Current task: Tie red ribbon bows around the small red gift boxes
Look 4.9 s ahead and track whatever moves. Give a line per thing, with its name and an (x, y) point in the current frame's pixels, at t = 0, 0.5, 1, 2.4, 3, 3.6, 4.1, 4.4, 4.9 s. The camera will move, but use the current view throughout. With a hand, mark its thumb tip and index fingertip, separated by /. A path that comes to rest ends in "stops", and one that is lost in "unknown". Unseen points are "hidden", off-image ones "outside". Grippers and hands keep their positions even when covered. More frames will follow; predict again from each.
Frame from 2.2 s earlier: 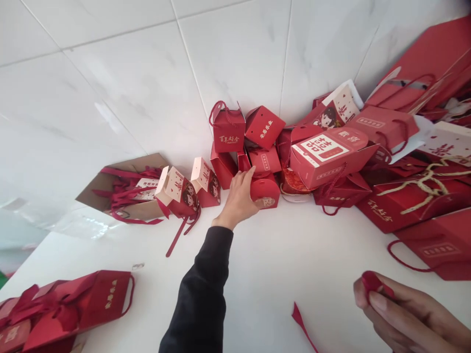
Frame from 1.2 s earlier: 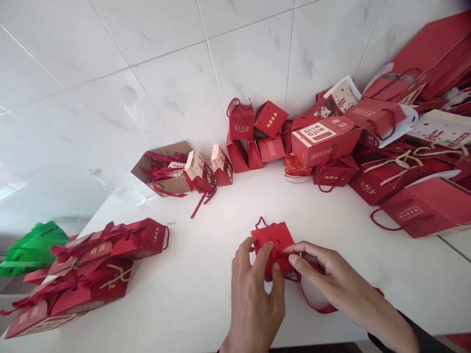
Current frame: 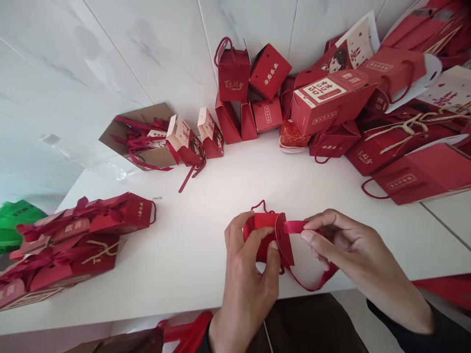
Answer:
small red gift box with cord handles: (269, 238) (268, 238) (270, 239) (262, 241) (260, 243) (263, 243) (270, 241) (274, 243) (274, 243)
red satin ribbon: (318, 284) (291, 231) (289, 237) (255, 236) (249, 237) (243, 238) (224, 238) (244, 240) (267, 236)
left hand: (269, 243)/(278, 231) (270, 242)/(278, 231) (269, 240)/(279, 238) (242, 240)/(240, 236) (239, 239)/(239, 245) (238, 234)/(239, 241) (181, 236)/(183, 241) (172, 244)/(169, 248) (245, 229)/(252, 225)
right hand: (301, 229)/(304, 235) (300, 231)/(301, 239) (296, 238)/(296, 246) (264, 232)/(260, 241) (254, 231)/(253, 240) (252, 232)/(255, 244) (268, 241)/(263, 212) (299, 243)/(296, 214) (301, 249)/(302, 256)

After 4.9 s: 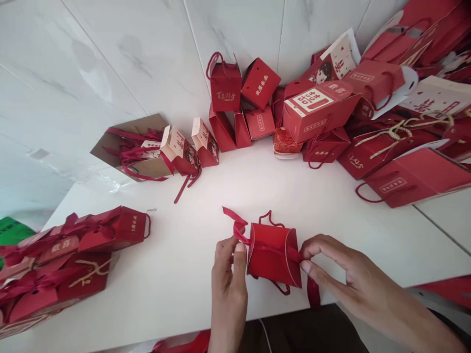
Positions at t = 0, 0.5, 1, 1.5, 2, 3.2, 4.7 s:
small red gift box with cord handles: (274, 255) (282, 260) (281, 268) (282, 270) (290, 265) stops
red satin ribbon: (266, 247) (265, 251) (267, 230) (237, 263) (248, 259) (266, 255) (269, 241)
left hand: (243, 242)/(251, 237) (255, 241)/(265, 251) (291, 257)/(293, 254) (258, 239)/(268, 247) (271, 246)/(270, 232) (296, 257)/(294, 258) (263, 239)/(265, 240)
right hand: (301, 260)/(303, 268) (295, 246)/(302, 262) (275, 249)/(274, 254) (281, 241)/(280, 248) (280, 249)/(280, 255) (298, 249)/(296, 258) (284, 244)/(288, 250)

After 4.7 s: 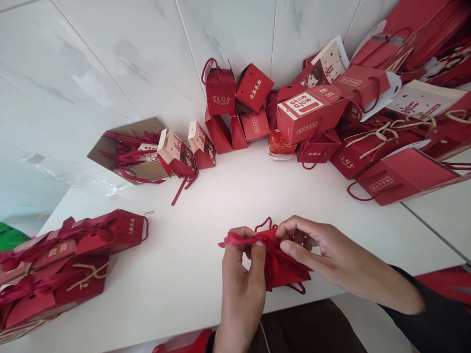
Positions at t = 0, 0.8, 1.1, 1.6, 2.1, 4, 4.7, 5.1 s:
small red gift box with cord handles: (283, 260) (279, 264) (276, 261) (274, 264) (273, 261) (279, 260) stops
red satin ribbon: (263, 239) (252, 238) (250, 229) (262, 212) (261, 217) (270, 288) (272, 255) (269, 258)
left hand: (257, 238)/(259, 239) (248, 233)/(248, 236) (215, 232)/(226, 238) (231, 233)/(245, 242) (281, 246)/(272, 234) (277, 253)/(279, 254) (256, 250)/(266, 251) (258, 252)/(268, 255)
right hand: (277, 242)/(282, 248) (275, 251)/(280, 258) (282, 234)/(296, 249) (282, 225)/(288, 240) (262, 227)/(264, 237) unknown

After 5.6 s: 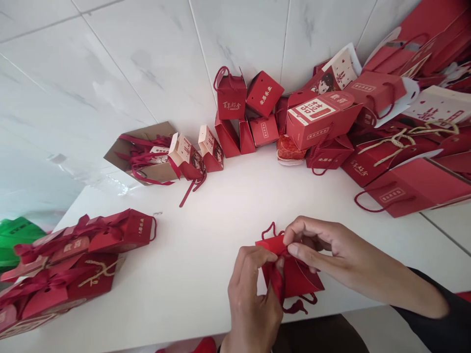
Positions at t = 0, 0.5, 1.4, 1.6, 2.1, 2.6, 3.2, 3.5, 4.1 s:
small red gift box with cord handles: (290, 267) (293, 269) (289, 270) (292, 269) (294, 268) (296, 266) (293, 268) (293, 268) (305, 278)
red satin ribbon: (278, 261) (280, 263) (276, 262) (283, 259) (292, 256) (292, 264) (291, 265) (289, 265) (300, 273)
left hand: (270, 262)/(280, 263) (274, 264)/(276, 269) (237, 247)/(262, 257) (238, 249)/(261, 256) (285, 261)/(286, 264) (259, 267)/(264, 272) (267, 277)/(267, 289) (257, 279)/(254, 261) (256, 257)/(270, 272)
right hand: (285, 245)/(287, 255) (288, 246)/(289, 252) (292, 239)/(296, 249) (297, 231)/(290, 234) (311, 223)/(293, 221) (330, 228)/(328, 236) (330, 232)/(327, 242) (335, 229)/(323, 218) (315, 233)/(302, 236)

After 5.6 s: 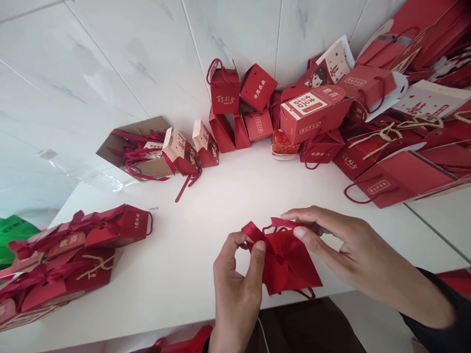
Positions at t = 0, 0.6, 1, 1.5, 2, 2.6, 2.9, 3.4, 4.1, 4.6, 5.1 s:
small red gift box with cord handles: (288, 262) (290, 264) (291, 265) (292, 264) (293, 267) (293, 266) (293, 269) stops
red satin ribbon: (277, 253) (276, 238) (283, 245) (282, 248) (285, 247) (286, 241) (285, 246) (285, 250) stops
left hand: (263, 238)/(262, 245) (281, 251)/(281, 248) (269, 236)/(282, 251) (273, 240)/(289, 255) (282, 250)/(296, 261) (280, 247)/(289, 254) (284, 243)/(293, 249) (292, 257)/(298, 266) (288, 251)/(291, 276) (284, 252)/(300, 255) (284, 246)/(298, 259)
right hand: (295, 230)/(281, 222) (288, 234)/(280, 229) (302, 236)/(299, 228) (308, 252)/(303, 253) (294, 249)/(283, 245) (294, 246)/(284, 239) (297, 253)/(284, 254) (290, 243)/(278, 241) (291, 242)/(284, 249) (294, 255)/(291, 261) (289, 250)/(282, 245)

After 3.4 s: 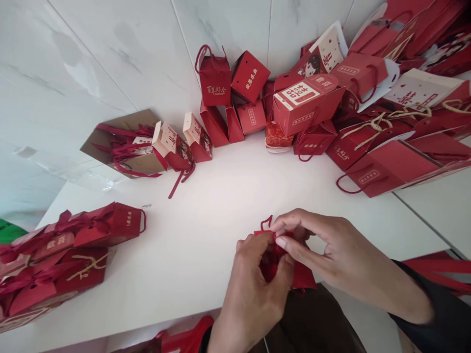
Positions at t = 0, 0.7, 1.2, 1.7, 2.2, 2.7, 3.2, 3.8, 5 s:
red satin ribbon: (277, 242) (276, 243) (279, 245) (277, 242) (276, 246) (276, 251) (279, 247) (281, 254) (278, 255)
left hand: (285, 248)/(291, 257) (280, 243)/(284, 266) (277, 243)/(292, 246) (276, 238)/(291, 250) (272, 232)/(289, 241) (269, 231)/(283, 236) (273, 238)/(276, 238) (281, 249)/(282, 253) (261, 270)/(268, 258)
right hand: (282, 234)/(271, 234) (284, 234)/(277, 241) (286, 246)/(283, 252) (281, 241)/(275, 237) (286, 243)/(282, 247) (289, 253)/(286, 259) (286, 249)/(278, 239) (295, 238)/(279, 230) (293, 242)/(290, 248)

